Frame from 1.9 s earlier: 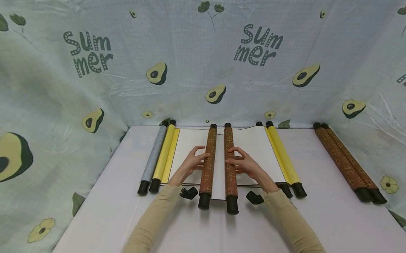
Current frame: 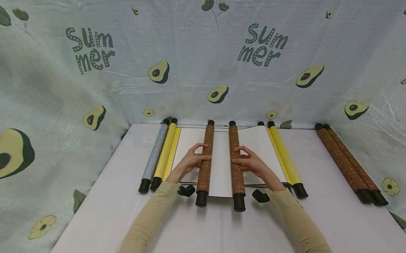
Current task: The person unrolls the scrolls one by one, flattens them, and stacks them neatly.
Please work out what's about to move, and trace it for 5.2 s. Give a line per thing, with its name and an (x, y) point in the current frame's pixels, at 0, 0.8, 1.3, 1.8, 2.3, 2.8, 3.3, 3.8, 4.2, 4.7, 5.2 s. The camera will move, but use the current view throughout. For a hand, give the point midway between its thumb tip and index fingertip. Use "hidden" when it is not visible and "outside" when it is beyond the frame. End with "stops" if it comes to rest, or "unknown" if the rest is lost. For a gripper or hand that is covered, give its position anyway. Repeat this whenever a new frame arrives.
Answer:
right hand: (230, 156) (237, 156) (235, 157) (237, 154) (239, 155) (239, 156) (240, 156) (242, 154) (243, 156) stops

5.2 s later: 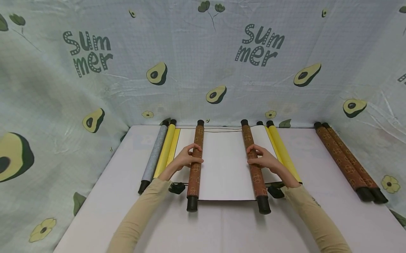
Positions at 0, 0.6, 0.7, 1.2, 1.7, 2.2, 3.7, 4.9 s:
left hand: (200, 156) (198, 156) (198, 156) (199, 155) (199, 155) (196, 155) (195, 153) (192, 152)
right hand: (244, 157) (247, 156) (247, 156) (247, 157) (249, 158) (250, 157) (255, 157) (260, 154)

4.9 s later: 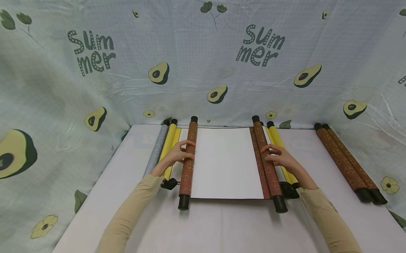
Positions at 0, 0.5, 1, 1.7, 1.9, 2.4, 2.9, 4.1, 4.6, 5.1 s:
right hand: (260, 154) (261, 155) (261, 155) (264, 154) (264, 154) (265, 155) (268, 155) (271, 155) stops

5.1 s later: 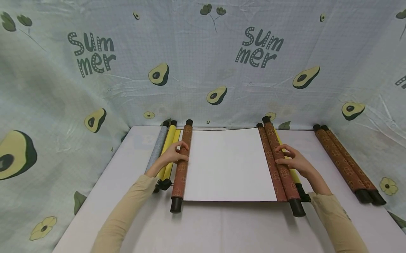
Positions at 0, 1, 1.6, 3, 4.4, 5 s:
left hand: (186, 154) (186, 156) (184, 154) (182, 154) (179, 155) (177, 155)
right hand: (272, 155) (273, 155) (274, 155) (278, 156) (280, 159) (281, 158)

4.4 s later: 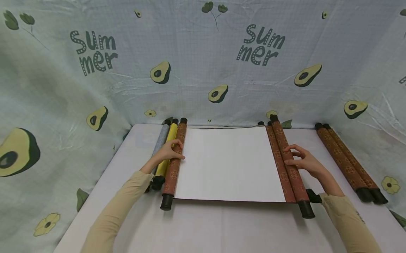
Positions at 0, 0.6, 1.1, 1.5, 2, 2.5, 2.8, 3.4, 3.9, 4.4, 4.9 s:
right hand: (281, 156) (283, 155) (284, 156) (286, 156) (286, 156) (289, 157) (290, 157) (289, 158) (291, 158) (293, 160) (293, 161)

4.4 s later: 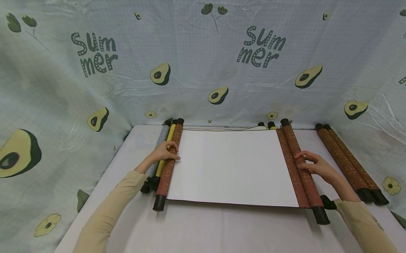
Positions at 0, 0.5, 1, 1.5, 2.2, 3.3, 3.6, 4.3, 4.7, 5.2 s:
brown patterned scroll with white paper: (235, 164) (235, 165) (237, 165) (237, 165) (237, 163) (239, 162) (239, 163) (239, 161) (240, 157) (241, 154)
left hand: (176, 155) (174, 154) (174, 153) (175, 154) (172, 150) (173, 150) (173, 149) (174, 146) (175, 143) (179, 141)
right hand: (293, 161) (293, 163) (296, 161) (296, 161) (296, 159) (300, 158) (300, 158) (300, 156) (301, 152) (300, 148)

